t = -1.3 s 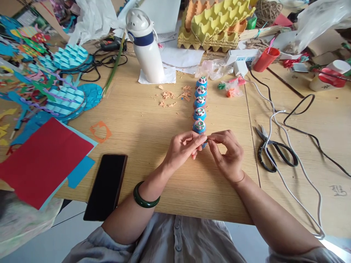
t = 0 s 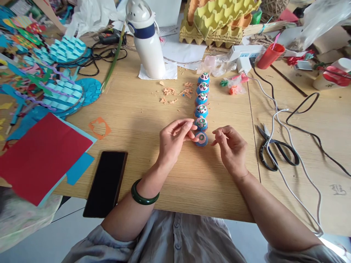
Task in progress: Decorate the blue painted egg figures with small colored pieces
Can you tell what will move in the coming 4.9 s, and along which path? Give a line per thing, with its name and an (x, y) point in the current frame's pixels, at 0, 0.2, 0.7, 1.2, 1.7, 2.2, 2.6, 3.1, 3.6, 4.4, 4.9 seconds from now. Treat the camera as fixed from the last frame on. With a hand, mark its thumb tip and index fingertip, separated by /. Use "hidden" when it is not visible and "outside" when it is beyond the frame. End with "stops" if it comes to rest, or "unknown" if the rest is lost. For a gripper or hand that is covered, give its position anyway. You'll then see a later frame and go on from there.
left hand: (196, 122)/(194, 123) (188, 121)/(187, 120) (195, 126)/(197, 127) (206, 133)/(207, 130) (212, 140)/(212, 144) (202, 128)/(206, 130) (213, 140)/(211, 137) (210, 138)/(211, 139) (205, 132)/(207, 130) (206, 133)/(208, 129) (206, 132)/(206, 133)
right hand: (216, 132)/(213, 138) (216, 130)/(213, 140) (215, 129)/(215, 141) (215, 130)/(214, 143) (212, 134)/(214, 152) (214, 130)/(213, 140) (210, 133)/(211, 145) (209, 133)/(209, 146) (212, 131)/(211, 139) (210, 132)/(210, 137) (212, 130)/(209, 136)

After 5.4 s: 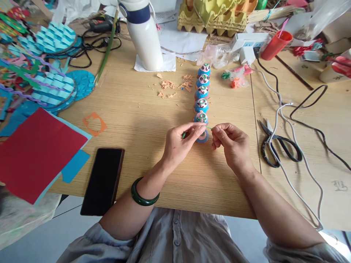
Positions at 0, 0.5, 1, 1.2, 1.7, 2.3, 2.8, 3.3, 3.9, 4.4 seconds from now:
left hand: (206, 126)/(207, 126) (206, 127)/(206, 129) (208, 129)/(207, 131) (208, 131)/(208, 132) (208, 131)/(208, 132) (210, 129)/(205, 143) (209, 128)/(207, 134) (208, 129)/(207, 137) (210, 131)/(208, 136) (207, 128)/(207, 133)
right hand: (213, 126)/(214, 133) (212, 127)/(210, 132) (212, 127)/(211, 131) (210, 129)/(211, 130) (209, 134)/(205, 131) (211, 134)/(208, 128) (209, 136)/(207, 128) (209, 135)/(205, 130) (209, 135)/(205, 129) (211, 131)/(208, 130)

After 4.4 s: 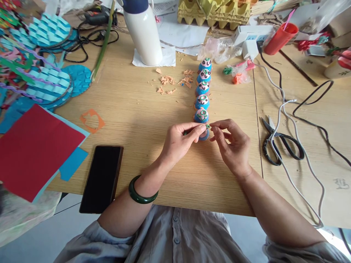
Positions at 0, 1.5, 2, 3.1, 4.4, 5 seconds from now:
green clay lump: (186, 132) hidden hidden (190, 124) hidden hidden
left hand: (208, 125)/(208, 131) (200, 128)/(205, 125) (205, 132)/(206, 127) (192, 113)/(201, 107) (211, 127)/(208, 133) (211, 127)/(207, 135)
right hand: (212, 128)/(209, 127) (205, 131)/(209, 131) (206, 130)/(207, 129) (221, 128)/(213, 122) (211, 133)/(208, 131) (210, 133)/(206, 132)

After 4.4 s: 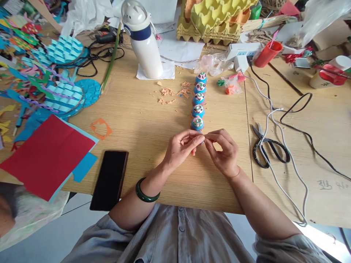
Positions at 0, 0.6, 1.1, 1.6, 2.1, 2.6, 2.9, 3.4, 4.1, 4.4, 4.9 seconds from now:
tiny green clay strip: hidden (202, 138) (207, 133) (208, 133) (209, 134) (208, 136) (207, 136) (206, 136) (205, 136) stops
left hand: (204, 135)/(202, 140) (203, 135)/(201, 141) (195, 128)/(193, 128) (191, 131)/(193, 129) (192, 130)/(193, 132) (194, 131)/(199, 133) (205, 138)/(205, 139) (195, 128)/(199, 129) (204, 138)/(205, 138) (203, 137)/(204, 131) (202, 133)/(202, 133)
right hand: (204, 140)/(201, 139) (203, 140)/(200, 139) (212, 129)/(207, 137) (211, 129)/(208, 137) (211, 128)/(210, 138) (209, 130)/(208, 143) (208, 131)/(204, 145) (221, 122)/(217, 133) (208, 131)/(207, 146) (205, 134)/(206, 140) (211, 128)/(203, 136)

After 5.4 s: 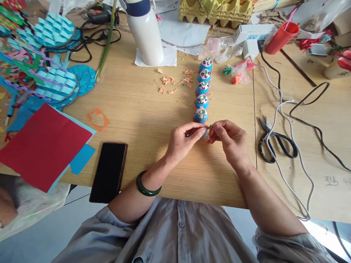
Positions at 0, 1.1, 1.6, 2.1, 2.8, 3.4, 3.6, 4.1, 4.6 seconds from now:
tiny green clay strip: (209, 127) (206, 129) (204, 125) (206, 126) (206, 126) (207, 127) (206, 127) (202, 129) (202, 129)
left hand: (208, 128)/(209, 129) (208, 126)/(204, 136) (204, 121)/(195, 139) (207, 123)/(205, 133) (205, 124)/(204, 135) (207, 126)/(207, 128) (205, 125)/(203, 128) (196, 130)/(195, 133) (196, 128)/(194, 131)
right hand: (213, 122)/(211, 131) (207, 131)/(205, 130) (212, 123)/(205, 133) (211, 124)/(206, 134) (211, 124)/(206, 134) (212, 125)/(209, 133) (211, 124)/(208, 133) (214, 120)/(209, 129) (213, 120)/(208, 129)

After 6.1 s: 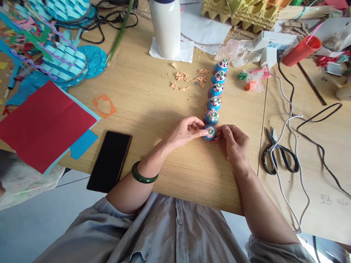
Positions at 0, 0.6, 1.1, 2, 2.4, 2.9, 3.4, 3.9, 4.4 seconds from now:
left hand: (210, 133)/(204, 129) (199, 105)/(213, 112) (214, 122)/(224, 117) (220, 131)/(214, 138) (221, 131)/(214, 140) (220, 130)/(214, 140) (219, 131)/(214, 138) (213, 123)/(208, 128) (204, 118)/(205, 125)
right hand: (223, 125)/(217, 130) (229, 130)/(225, 127) (214, 137)/(211, 132) (216, 136)/(214, 132) (216, 136)/(215, 131) (215, 136)/(214, 133) (216, 135)/(215, 133) (218, 131)/(217, 134) (223, 128)/(221, 138)

